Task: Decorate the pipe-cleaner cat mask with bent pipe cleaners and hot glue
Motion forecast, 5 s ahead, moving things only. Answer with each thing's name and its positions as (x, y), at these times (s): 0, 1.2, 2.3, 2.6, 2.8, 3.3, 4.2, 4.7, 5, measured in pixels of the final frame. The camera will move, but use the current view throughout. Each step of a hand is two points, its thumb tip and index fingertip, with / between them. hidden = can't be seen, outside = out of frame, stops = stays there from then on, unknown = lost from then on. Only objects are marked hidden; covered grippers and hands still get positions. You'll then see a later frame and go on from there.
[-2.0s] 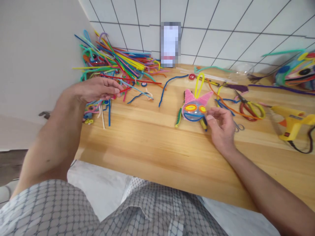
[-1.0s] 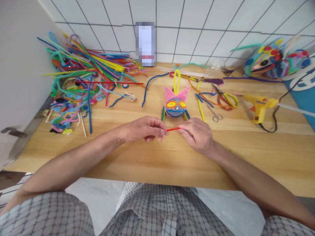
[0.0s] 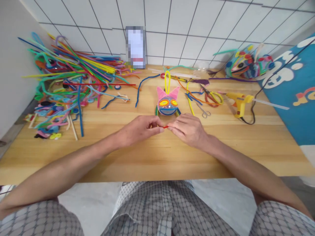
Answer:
left hand: (165, 129)/(160, 130) (171, 126)/(167, 129) (174, 127)/(166, 131) (175, 131)/(166, 135) (175, 128)/(165, 133) (176, 125)/(167, 130) (175, 123)/(171, 126) (176, 125)/(166, 128) (175, 124)/(165, 128)
right hand: (168, 126)/(166, 127) (170, 126)/(172, 127) (171, 128)/(172, 126) (171, 128)/(171, 128) (171, 128)/(171, 127) (169, 127)/(172, 127) (169, 128)/(172, 123) stops

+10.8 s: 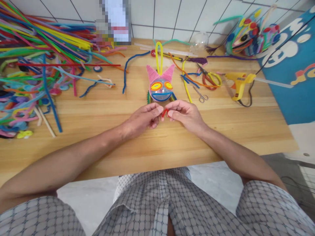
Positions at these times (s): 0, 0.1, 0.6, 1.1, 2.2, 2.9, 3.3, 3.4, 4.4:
left hand: (170, 109)/(160, 115) (171, 111)/(161, 114) (171, 113)/(161, 114) (170, 115)/(162, 116) (171, 114)/(162, 117) (172, 115)/(162, 116) (173, 117)/(163, 118) (173, 117)/(163, 119) (171, 119)/(164, 121)
right hand: (164, 114)/(165, 109) (163, 115)/(166, 109) (164, 113)/(166, 110) (164, 118)/(168, 115) (165, 112)/(167, 111) (167, 112)/(168, 111) (167, 115)/(168, 112) (167, 116)/(168, 113) (165, 115)/(169, 115)

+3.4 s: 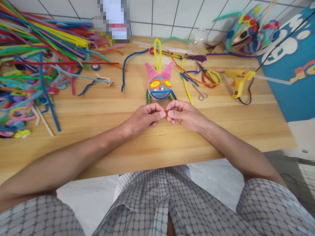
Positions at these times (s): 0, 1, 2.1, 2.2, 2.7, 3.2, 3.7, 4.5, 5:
short red pipe cleaner: (166, 112) (167, 114) (162, 88) stops
left hand: (172, 115)/(162, 117) (171, 117)/(163, 119) (158, 92)/(150, 78) (158, 91)/(149, 77) (161, 89)/(150, 74) (160, 92)/(153, 76) (161, 93)/(153, 78) stops
right hand: (166, 114)/(167, 111) (165, 113)/(169, 113) (161, 86)/(165, 89) (161, 84)/(166, 89) (159, 84)/(165, 87) (167, 96)/(165, 90) (169, 94)/(161, 89) (169, 93)/(162, 90) (167, 94)/(160, 87)

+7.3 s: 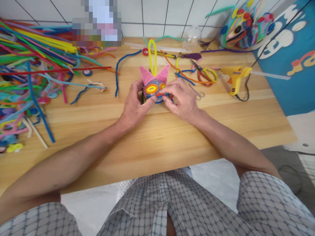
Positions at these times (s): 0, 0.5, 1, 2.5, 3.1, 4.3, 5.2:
short red pipe cleaner: (159, 94) (160, 102) (160, 102) (161, 105) (160, 101) (157, 91) (159, 92)
left hand: (158, 99)/(148, 81) (157, 102)/(155, 101) (163, 102)/(155, 109) (166, 106)/(156, 110) (166, 105)/(157, 109) (153, 98)/(141, 78) unknown
right hand: (164, 96)/(157, 94) (163, 104)/(159, 103) (160, 106)/(159, 102) (159, 105)/(165, 108) (159, 101)/(166, 106) (161, 94)/(162, 94) (159, 94)/(162, 94)

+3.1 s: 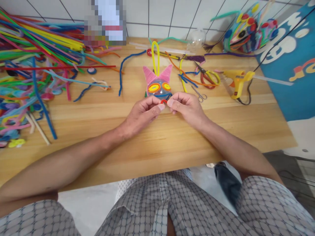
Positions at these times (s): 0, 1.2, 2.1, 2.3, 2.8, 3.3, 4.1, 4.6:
short red pipe cleaner: (164, 102) (161, 92) stops
left hand: (170, 106)/(161, 109) (156, 98)/(145, 78) unknown
right hand: (163, 102)/(169, 107) (165, 95)/(165, 95) (163, 95)/(165, 95) (163, 93)/(168, 94) (164, 94)/(166, 92) (164, 94)/(161, 95) (163, 95)/(161, 95) (167, 94)/(162, 94)

